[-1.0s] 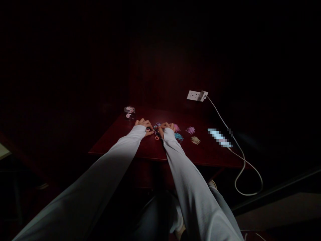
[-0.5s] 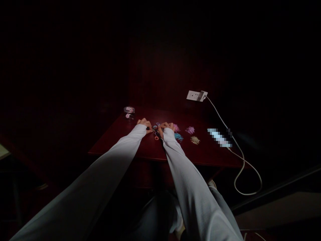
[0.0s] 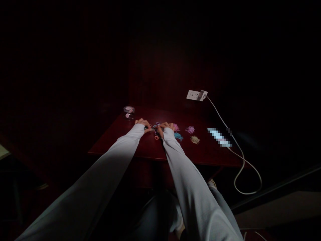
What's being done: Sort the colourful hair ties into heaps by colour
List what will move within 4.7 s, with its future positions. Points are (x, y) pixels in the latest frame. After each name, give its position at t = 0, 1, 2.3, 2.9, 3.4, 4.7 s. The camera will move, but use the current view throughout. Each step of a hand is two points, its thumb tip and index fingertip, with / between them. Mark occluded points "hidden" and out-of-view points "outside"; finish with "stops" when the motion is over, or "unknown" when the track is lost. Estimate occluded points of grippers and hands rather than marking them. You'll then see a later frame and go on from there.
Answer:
small yellow hair tie: hidden hidden hidden (156, 126) (155, 126) (195, 135)
right hand: (157, 126)/(156, 128) (154, 129)/(153, 129) (153, 130)/(153, 132) (155, 125)/(155, 127) (155, 124)/(155, 127) (199, 137)/(201, 138)

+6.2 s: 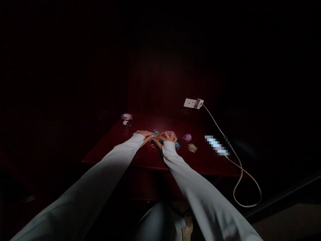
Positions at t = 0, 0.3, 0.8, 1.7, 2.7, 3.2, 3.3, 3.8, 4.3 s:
small pale hair tie: (153, 139) (156, 137) (190, 139) (197, 141) hidden hidden hidden hidden hidden
small pale hair tie: hidden hidden hidden hidden (156, 139) (198, 140) (197, 142) hidden hidden
left hand: (152, 135)/(151, 140) (152, 135)/(150, 141) (152, 136)/(150, 140) (152, 138)/(151, 140) (152, 137)/(152, 140) (144, 127)/(143, 130) (144, 127)/(143, 130) (143, 125)/(141, 129) (137, 123)/(140, 128)
right hand: (155, 138)/(153, 137) (157, 137)/(156, 138) (190, 137)/(189, 140) (197, 142)/(195, 141) (157, 139)/(157, 139) (200, 142)/(199, 143) (200, 143)/(199, 145) (197, 143)/(197, 145) (155, 137)/(155, 133)

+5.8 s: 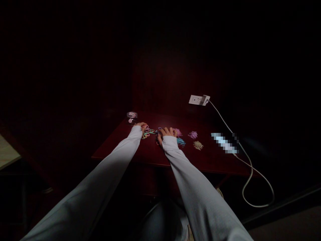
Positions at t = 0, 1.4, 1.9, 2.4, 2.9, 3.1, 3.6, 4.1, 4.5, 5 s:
right hand: (159, 134)/(158, 131) (150, 133)/(151, 133) (151, 131)/(151, 133) (154, 129)/(154, 132) (156, 127)/(155, 126) (153, 130)/(152, 128) (151, 129)/(150, 131) (151, 128)/(150, 129) (152, 127)/(152, 130) (155, 128)/(155, 130)

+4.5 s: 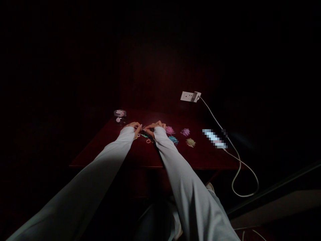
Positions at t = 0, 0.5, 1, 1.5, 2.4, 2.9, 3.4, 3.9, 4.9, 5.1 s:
small pink hair tie: (142, 129) (145, 129) (198, 137) (195, 138) hidden hidden hidden hidden hidden hidden
small pink hair tie: hidden (142, 126) (149, 125) (161, 130) (164, 135) (199, 139) hidden hidden hidden hidden
left hand: (141, 126)/(140, 129) (141, 126)/(140, 130) (147, 127)/(146, 131) (160, 131)/(158, 134) (163, 133)/(161, 136) (161, 132)/(161, 133) (154, 130)/(155, 130) (143, 129)/(144, 128) (146, 136)/(148, 133) (146, 136)/(148, 133)
right hand: (143, 126)/(143, 129) (146, 127)/(146, 129) (198, 137)/(196, 138) (198, 137)/(195, 139) (166, 137)/(165, 139) (201, 138)/(199, 140) (198, 138)/(197, 140) (155, 136)/(156, 131) (153, 138)/(153, 133) (152, 137)/(152, 134)

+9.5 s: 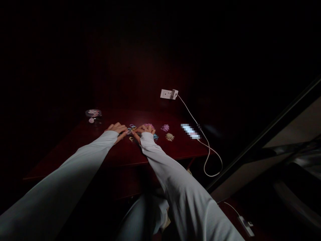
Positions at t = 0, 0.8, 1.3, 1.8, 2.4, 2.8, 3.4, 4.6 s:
small pale hair tie: (132, 131) (172, 135) hidden hidden hidden hidden hidden hidden
small pale hair tie: hidden hidden hidden hidden (129, 138) (135, 132) (175, 133) hidden
right hand: (132, 132)/(132, 133) (173, 133)/(172, 133) (137, 136)/(138, 133) (130, 138)/(133, 139) (128, 138)/(130, 138) (135, 132)/(135, 134) (176, 128)/(174, 134) (128, 133)/(129, 132)

